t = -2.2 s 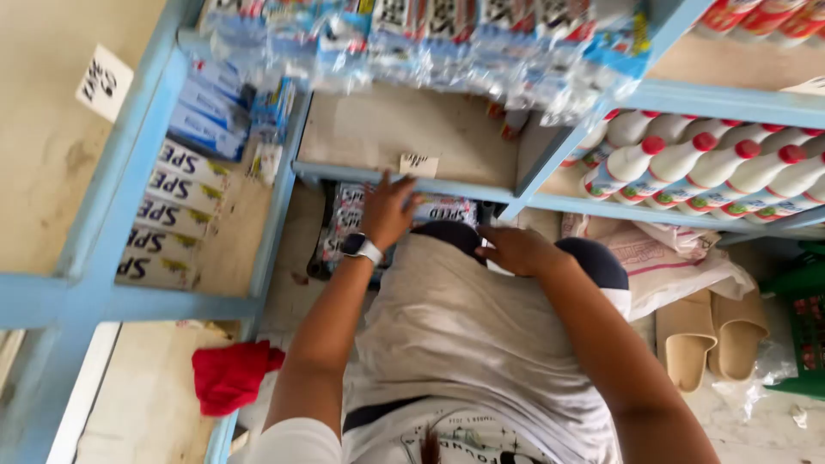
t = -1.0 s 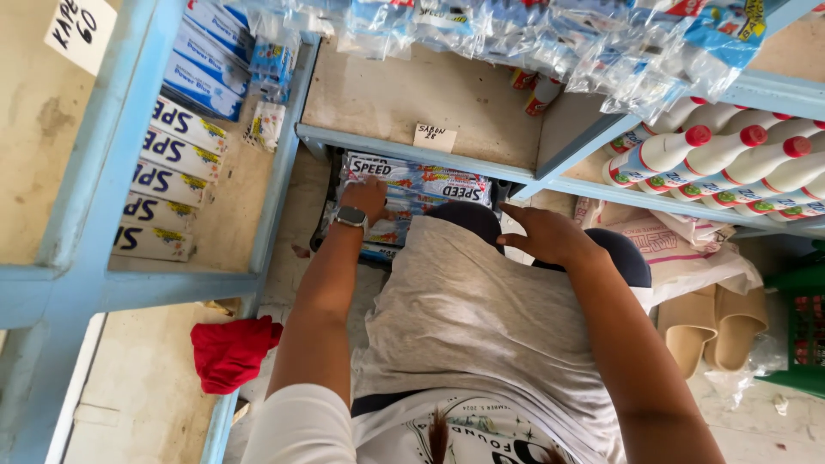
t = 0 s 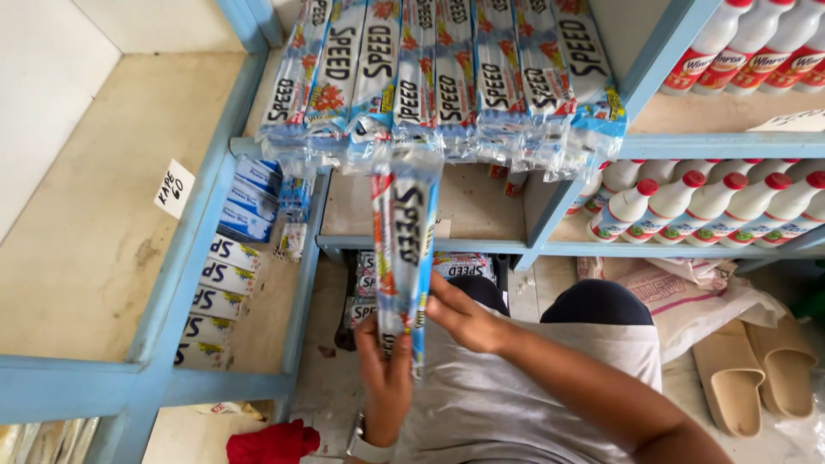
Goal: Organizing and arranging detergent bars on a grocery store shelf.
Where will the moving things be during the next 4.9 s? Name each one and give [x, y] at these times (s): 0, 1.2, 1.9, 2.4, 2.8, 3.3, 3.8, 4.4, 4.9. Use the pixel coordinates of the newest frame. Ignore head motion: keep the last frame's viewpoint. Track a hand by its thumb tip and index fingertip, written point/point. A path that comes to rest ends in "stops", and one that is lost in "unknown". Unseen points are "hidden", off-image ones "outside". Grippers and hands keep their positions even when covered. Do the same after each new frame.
Speed detergent bar: [405, 258] [459, 159] [472, 72] [455, 48] [455, 46] [460, 51] stops
Speed detergent bar: hidden hidden hidden hidden hidden hidden [405, 325] [437, 289] [468, 266]
left hand: [402, 334]/[389, 319] [443, 263]/[417, 220] [475, 215]/[463, 173] [472, 159]/[452, 114] [477, 165]/[449, 126] [467, 177]/[453, 142] [414, 355]/[415, 329] [415, 324]/[408, 295] [454, 323]/[420, 286]
right hand: [425, 305]/[418, 263] [497, 183]/[436, 174] [488, 211]/[503, 167] [481, 158]/[503, 105] [482, 159]/[502, 119] [482, 190]/[505, 142] [448, 320]/[439, 299] [448, 314]/[440, 295] [457, 335]/[440, 302]

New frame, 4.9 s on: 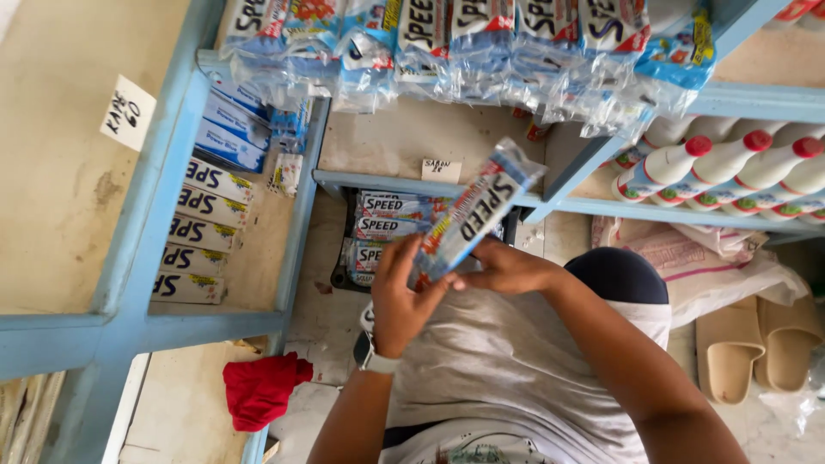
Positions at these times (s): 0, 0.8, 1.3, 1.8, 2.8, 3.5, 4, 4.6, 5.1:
Speed detergent bar: [474, 213] [410, 218] [405, 154] [423, 9] outside outside outside outside outside
left hand: [451, 274]/[418, 231] [427, 288]/[386, 236] [411, 324]/[397, 284] [424, 115]/[418, 79] outside outside [482, 28]/outside [455, 131]/[465, 95] [392, 290]/[376, 251]
right hand: [453, 284]/[439, 248] [450, 204]/[393, 180] [464, 99]/[409, 78] [501, 100]/[456, 65] [484, 55]/outside [491, 56]/outside [499, 60]/outside [504, 75]/[526, 8] [499, 81]/[509, 16]

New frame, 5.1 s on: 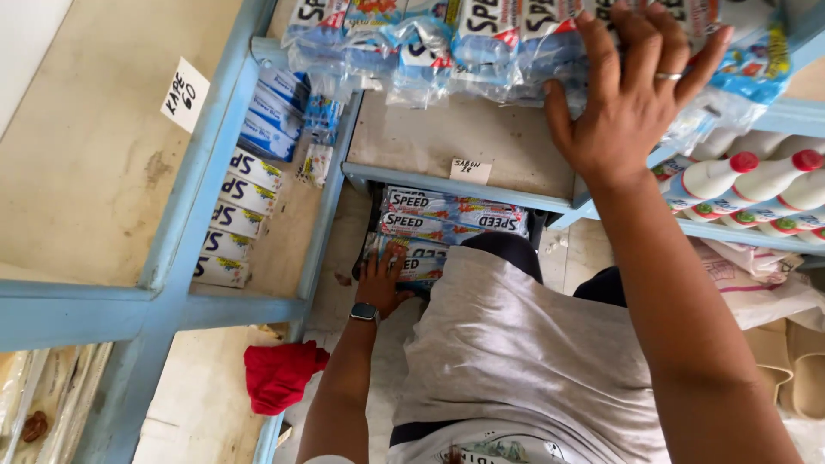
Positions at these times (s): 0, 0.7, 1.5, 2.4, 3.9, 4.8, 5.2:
Speed detergent bar: [425, 266] [409, 303] [444, 190] outside outside outside outside
left hand: [414, 294]/[401, 253] [396, 332]/[378, 311] [462, 332]/[400, 297] [422, 130]/[417, 95] outside [381, 234]/[367, 219] [391, 227]/[383, 224]
right hand: [567, 94]/[591, 28] [571, 85]/[612, 22] [472, 211]/[438, 169] [513, 111]/[491, 83] [576, 49]/outside [451, 262]/[443, 225] [446, 279]/[445, 252]

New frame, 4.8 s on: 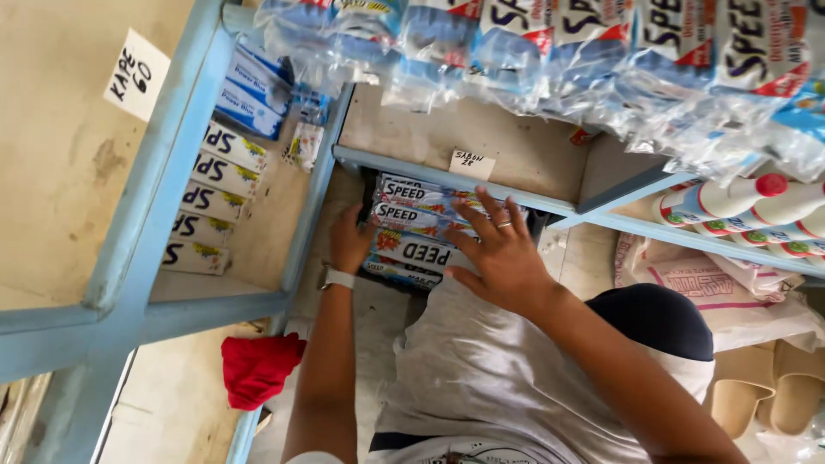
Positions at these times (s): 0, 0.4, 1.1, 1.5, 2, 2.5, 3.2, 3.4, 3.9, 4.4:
Speed detergent bar: [432, 224] [441, 225] [411, 261] [411, 268] [413, 230] [375, 151] outside outside outside outside
left hand: [375, 220]/[360, 203] [385, 211]/[377, 206] [340, 268]/[351, 270] [351, 269]/[362, 270] [306, 272]/[325, 265] [312, 327]/[307, 249] [364, 85]/[310, 15] outside outside outside
right hand: [449, 269]/[443, 228] [441, 282]/[442, 251] [441, 282]/[443, 250] [443, 280]/[441, 251] [417, 296]/[426, 247] [397, 175]/[379, 121] [469, 46]/[403, 21] [515, 97]/[472, 51] [461, 219]/[447, 198] [430, 269]/[428, 239]

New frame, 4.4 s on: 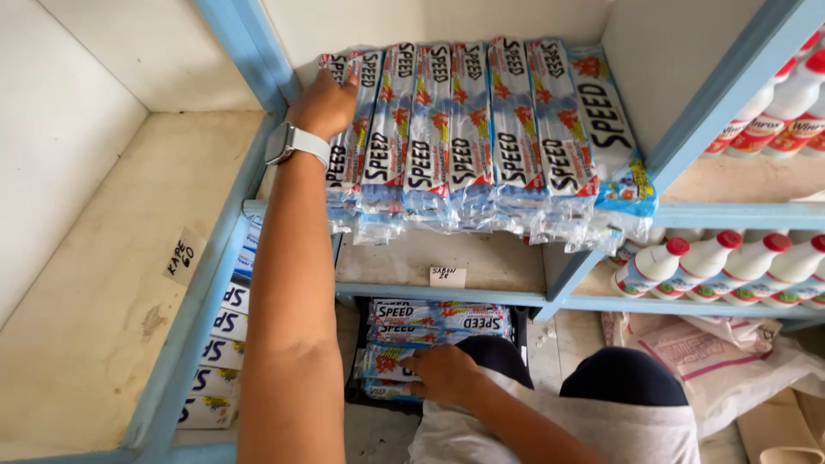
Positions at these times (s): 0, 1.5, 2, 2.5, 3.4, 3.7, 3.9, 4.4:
Speed Blue detergent bar: hidden hidden [415, 392] [408, 393] [297, 338] [254, 345] [240, 320] [281, 173]
left hand: [353, 76]/[327, 80] [395, 386]/[382, 346] [398, 401]/[392, 377] [377, 404]/[379, 390] [318, 419]/[298, 387] [320, 456]/[249, 424] [288, 403]/[199, 391] [309, 224]/[252, 196]
right hand: [407, 392]/[402, 365] [409, 408]/[407, 385] [407, 405]/[403, 384] [411, 396]/[430, 386] [319, 364]/[310, 347] [283, 323]/[276, 310] [266, 292]/[270, 292] [332, 277]/[320, 237]

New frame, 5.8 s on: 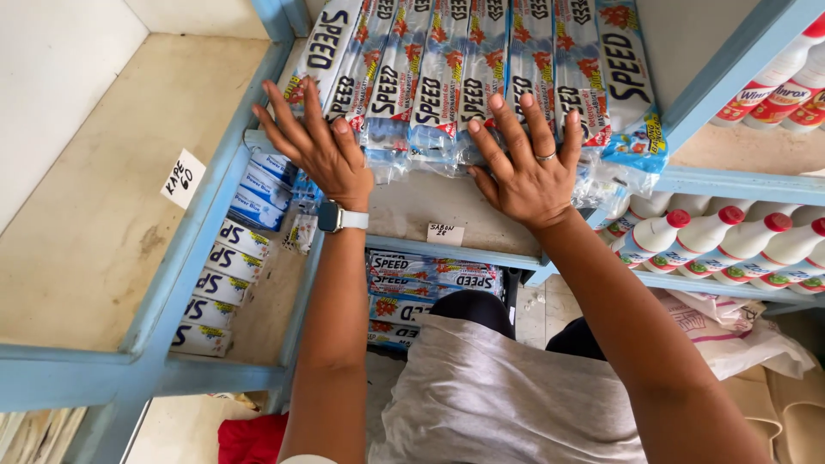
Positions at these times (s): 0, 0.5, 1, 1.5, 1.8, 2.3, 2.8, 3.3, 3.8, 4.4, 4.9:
Speed Blue detergent bar: [320, 54] [340, 60] [359, 66] [378, 71] stops
Speed detergent bar: hidden hidden [434, 278] [427, 280] [426, 290] [409, 294] [502, 268] [630, 304] [656, 305] [644, 181] [661, 112]
left hand: [337, 122]/[311, 82] [394, 193]/[363, 167] [423, 291]/[433, 278] [432, 279]/[433, 269] [420, 288]/[421, 281] [393, 319]/[377, 307] [509, 330]/[497, 289] [611, 384]/[591, 280] outside/[657, 364] [677, 332]/[714, 316] [650, 257]/[677, 239]
right hand: [473, 165]/[475, 120] [481, 251]/[470, 215] [487, 296]/[479, 269] [489, 294]/[481, 271] [496, 296]/[487, 269] [473, 331]/[452, 287] [488, 399]/[481, 363] [630, 428]/[590, 363] [690, 453]/[639, 362] [708, 278]/[619, 262] [652, 305]/[685, 263]

